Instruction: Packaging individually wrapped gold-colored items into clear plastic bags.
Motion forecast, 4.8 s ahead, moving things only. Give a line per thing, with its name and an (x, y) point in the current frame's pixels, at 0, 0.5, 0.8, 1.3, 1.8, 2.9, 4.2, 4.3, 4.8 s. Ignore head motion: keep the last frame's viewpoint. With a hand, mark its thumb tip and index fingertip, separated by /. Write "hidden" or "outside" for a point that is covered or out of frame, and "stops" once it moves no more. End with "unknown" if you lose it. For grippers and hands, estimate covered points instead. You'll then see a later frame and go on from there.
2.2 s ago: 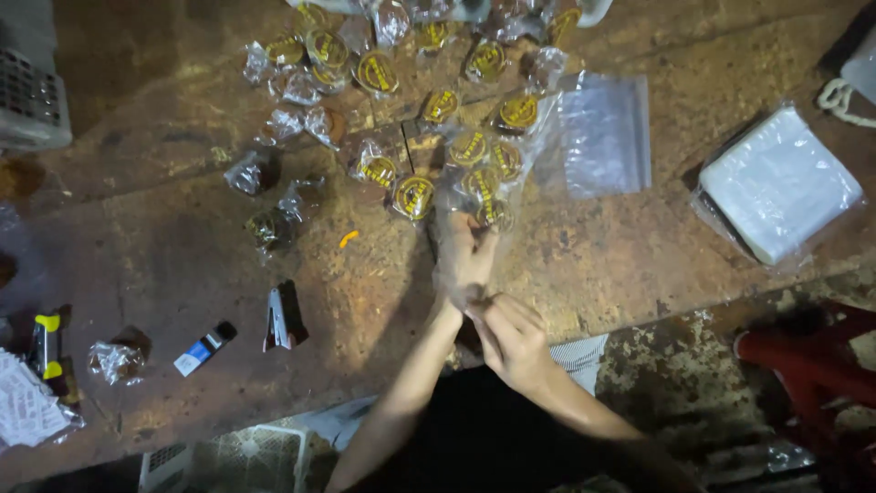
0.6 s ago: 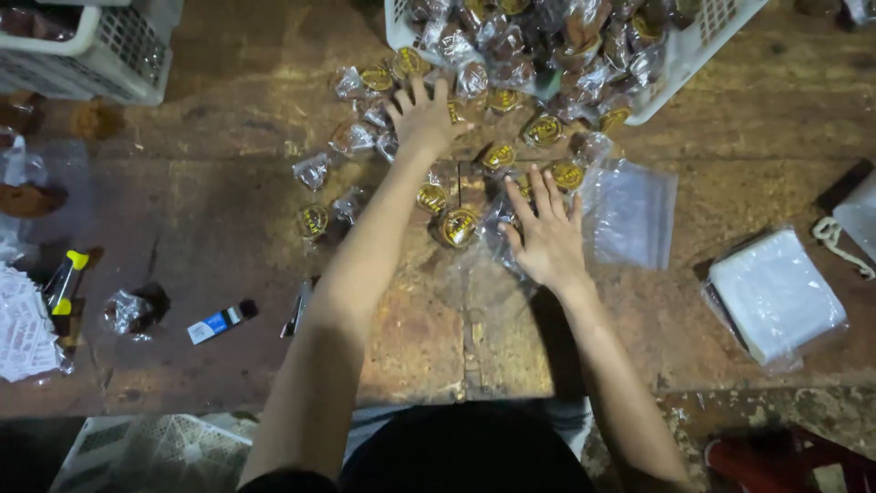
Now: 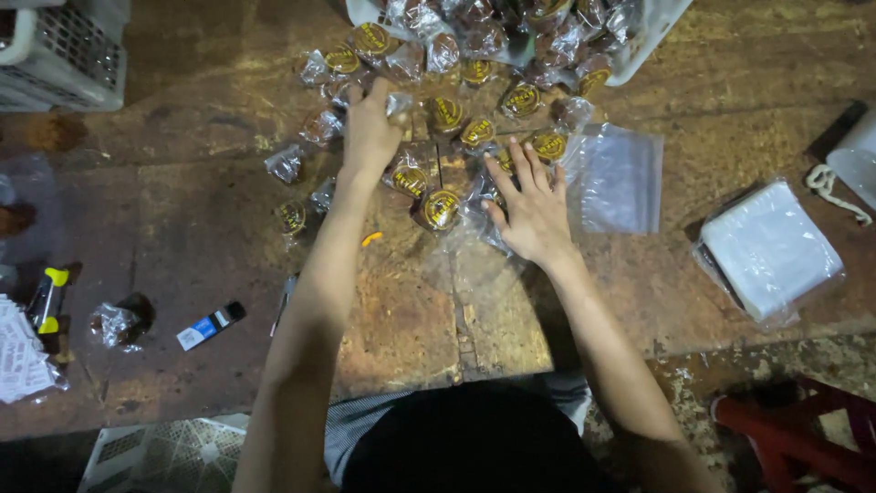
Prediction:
wrapped gold-labelled round item: (397, 105) (400, 69) (410, 79) (389, 173) (367, 268) (452, 268) hidden hidden hidden
wrapped gold-labelled round item: (445, 115) (445, 115) (445, 115) (424, 115) (382, 117) stops
left hand: (398, 118)/(396, 94) (406, 74)/(398, 51) (408, 89)/(418, 61) (435, 122)/(416, 86) (378, 298)/(360, 271) (479, 281)/(460, 263) (459, 284)/(455, 290) stops
right hand: (481, 198)/(486, 155) (482, 197)/(485, 154) (482, 197)/(485, 153) (481, 196)/(486, 154) (470, 255)/(485, 189) (477, 272)/(476, 277) (469, 241)/(458, 205) (475, 239)/(460, 207) (467, 231)/(469, 216)

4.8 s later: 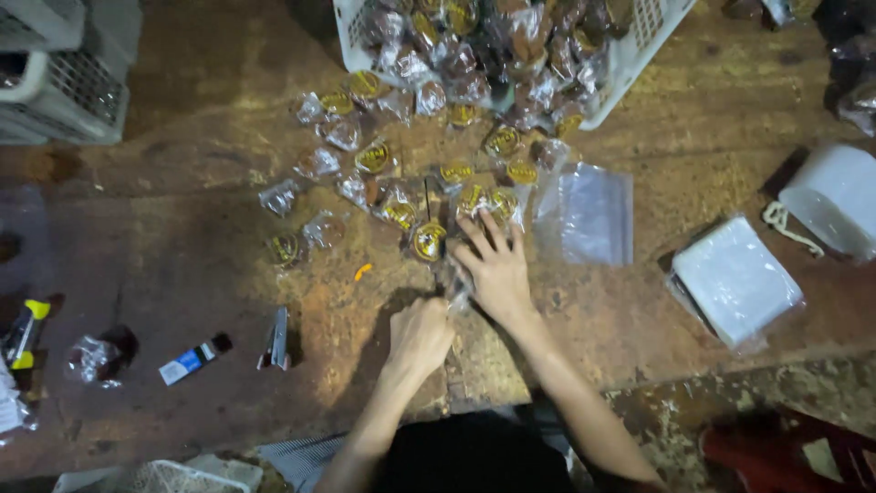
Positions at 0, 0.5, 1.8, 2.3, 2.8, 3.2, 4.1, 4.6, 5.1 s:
clear plastic bag of gold-labelled items: (482, 233) (481, 225) (479, 288) (485, 286) (473, 297) (491, 291) (481, 268) (506, 285) (490, 267)
left hand: (442, 317)/(443, 320) (446, 315)/(446, 326) (430, 341)/(407, 283) (456, 272)/(453, 266) (478, 288)/(469, 274) (481, 286)/(465, 293) (490, 263)/(473, 251) (497, 270)/(496, 272) (497, 287)/(498, 260)
right hand: (452, 263)/(454, 248) (457, 262)/(443, 245) (500, 276)/(483, 261) (553, 272)/(530, 230) (473, 300)/(476, 292) (504, 249)/(517, 246) (491, 274)/(489, 282) (510, 281)/(520, 278) (512, 249)/(515, 278)

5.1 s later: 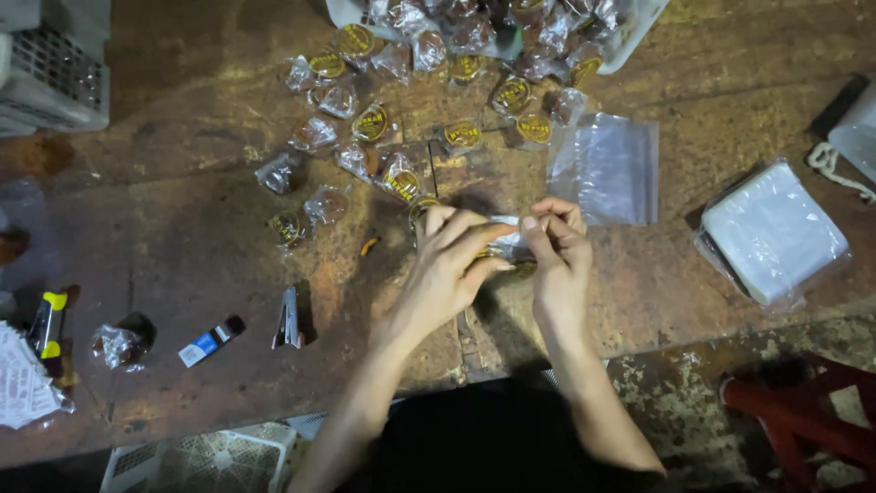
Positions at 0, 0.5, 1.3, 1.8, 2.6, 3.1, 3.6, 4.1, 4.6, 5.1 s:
clear plastic bag of gold-labelled items: (504, 241) (513, 254) (483, 240) (476, 245) (478, 254) (482, 250) (509, 304) hidden hidden hidden
small metal stapler: (287, 319) (287, 319) (304, 289) (314, 271) (443, 230) (428, 226) (371, 232) (359, 260) (335, 266) (324, 276)
clear plastic bag: (613, 170) (613, 170) (613, 170) (613, 170) (613, 170) (613, 170) (613, 170) (613, 170) (623, 171) (563, 206)
left hand: (511, 262)/(511, 233) (488, 269)/(495, 248) (348, 261)/(308, 257) (300, 271)/(306, 272) (452, 217)/(449, 220) (432, 211)/(434, 213) (339, 190)/(347, 187) (339, 226)/(347, 236) (348, 265)/(323, 272) (461, 262)/(442, 246)
right hand: (527, 220)/(531, 251) (500, 259)/(513, 257) (512, 235)/(515, 237) (497, 245)/(502, 248) (475, 248)/(479, 245) (466, 244)/(469, 239) (510, 293)/(531, 257) (866, 175)/outside (615, 230)/(632, 203) (543, 262)/(565, 260)

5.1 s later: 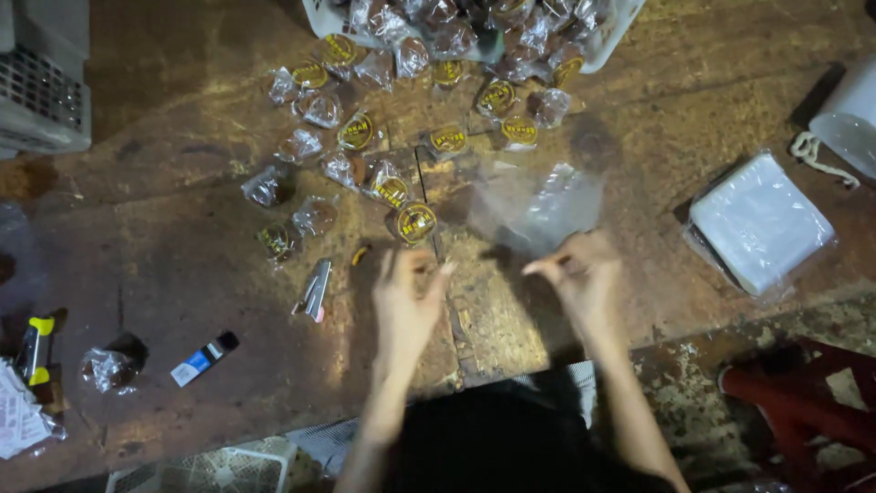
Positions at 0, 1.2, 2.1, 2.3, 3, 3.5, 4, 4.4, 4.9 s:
clear plastic bag: (545, 208) (438, 299) (483, 215) (489, 232) (478, 225) (478, 225) (478, 225) (478, 225) (484, 214)
wrapped gold-labelled round item: (415, 222) (415, 222) (415, 222) (415, 222) (416, 217) (373, 263) (359, 274) (399, 260) (395, 213)
wrapped gold-labelled round item: (390, 189) (390, 189) (390, 189) (390, 189) (390, 189) (390, 189) (352, 166) (360, 181) (370, 199)
wrapped brown round item: (342, 168) (342, 168) (342, 168) (342, 168) (342, 168) (342, 168) (375, 194) (404, 215) (368, 163)
left hand: (447, 271)/(426, 255) (375, 239)/(365, 242) (471, 276)/(466, 274) (418, 255)/(415, 250) (425, 229)/(421, 206) (358, 267)/(357, 236) (369, 276)/(340, 249) (403, 262)/(382, 228) (415, 224)/(409, 204)
right hand: (529, 266)/(550, 262) (515, 314)/(516, 282) (489, 246)/(508, 216) (497, 256)/(527, 216) (617, 176)/(598, 185) (413, 165)/(409, 152) (355, 181)/(353, 157) (425, 269)/(424, 241) (465, 271)/(473, 250)

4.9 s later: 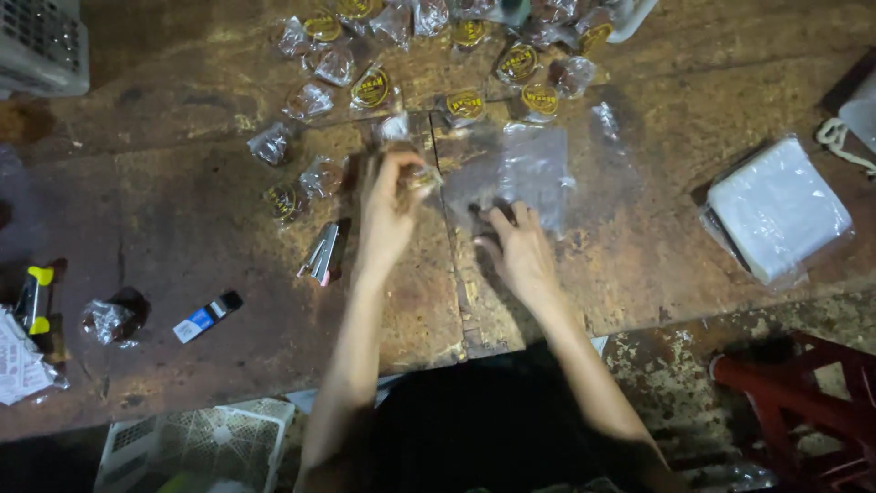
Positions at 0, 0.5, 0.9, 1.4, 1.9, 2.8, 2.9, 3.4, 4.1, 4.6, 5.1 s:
clear plastic bag: (509, 185) (500, 204) (500, 204) (500, 204) (500, 204) (534, 182) (533, 181) (544, 183) (582, 151) (535, 167) (524, 158)
wrapped gold-labelled round item: (415, 179) (390, 253) (396, 283) (364, 269) (395, 223) (403, 232) (404, 235) (498, 246) (499, 210) (497, 193) (495, 197)
wrapped gold-labelled round item: (388, 162) (397, 179) stops
left hand: (434, 192)/(430, 170) (403, 256)/(374, 233) (407, 289)/(396, 270) (367, 274)/(358, 253) (409, 219)/(383, 190) (407, 245)/(402, 212) (417, 246)/(402, 212) (508, 259)/(489, 218) (505, 234)/(481, 185) (501, 200)/(484, 190) (499, 225)/(495, 193)
right hand: (480, 244)/(490, 224) (467, 147)/(473, 142) (411, 57)/(386, 36) (332, 95)/(324, 47) (443, 261)/(458, 218) (505, 249)/(510, 245) (503, 249)/(519, 248) (521, 247)/(527, 249) (508, 242)/(500, 237) (513, 251)/(522, 252) (517, 264)/(526, 253)

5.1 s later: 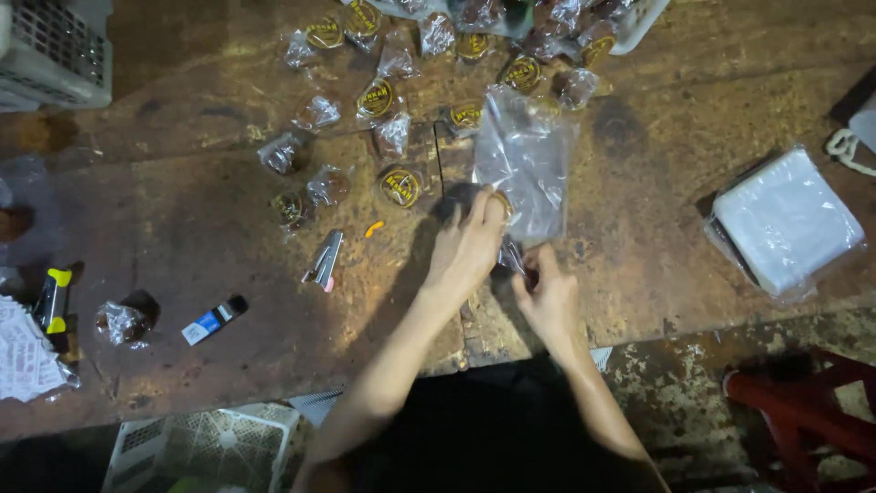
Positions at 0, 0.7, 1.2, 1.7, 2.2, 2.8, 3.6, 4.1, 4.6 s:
clear plastic bag: (521, 171) (530, 199) (513, 198) (514, 194) (525, 185) (522, 191) (522, 194) (504, 184) (506, 187)
wrapped gold-labelled round item: (497, 208) (513, 178) (514, 175) (514, 175) (514, 175) (514, 175) (511, 188) (485, 194) (477, 180)
wrapped gold-labelled round item: (400, 186) (400, 186) (393, 192) (386, 197) (379, 202) (467, 265) (521, 226) (523, 217) (520, 195)
left hand: (500, 236)/(497, 204) (503, 252)/(519, 179) (379, 162)/(383, 140) (395, 105)/(378, 93) (401, 231)/(385, 207) (470, 288)/(462, 255) (532, 227)/(491, 163) (518, 214)/(479, 172) (494, 256)/(480, 234)
right hand: (519, 275)/(527, 263) (537, 275)/(544, 272) (525, 276)/(529, 272) (519, 265)/(529, 268) (511, 253)/(512, 242) (502, 242)/(502, 241) (538, 162)/(520, 177) (529, 254)/(547, 241) (531, 263)/(533, 271)

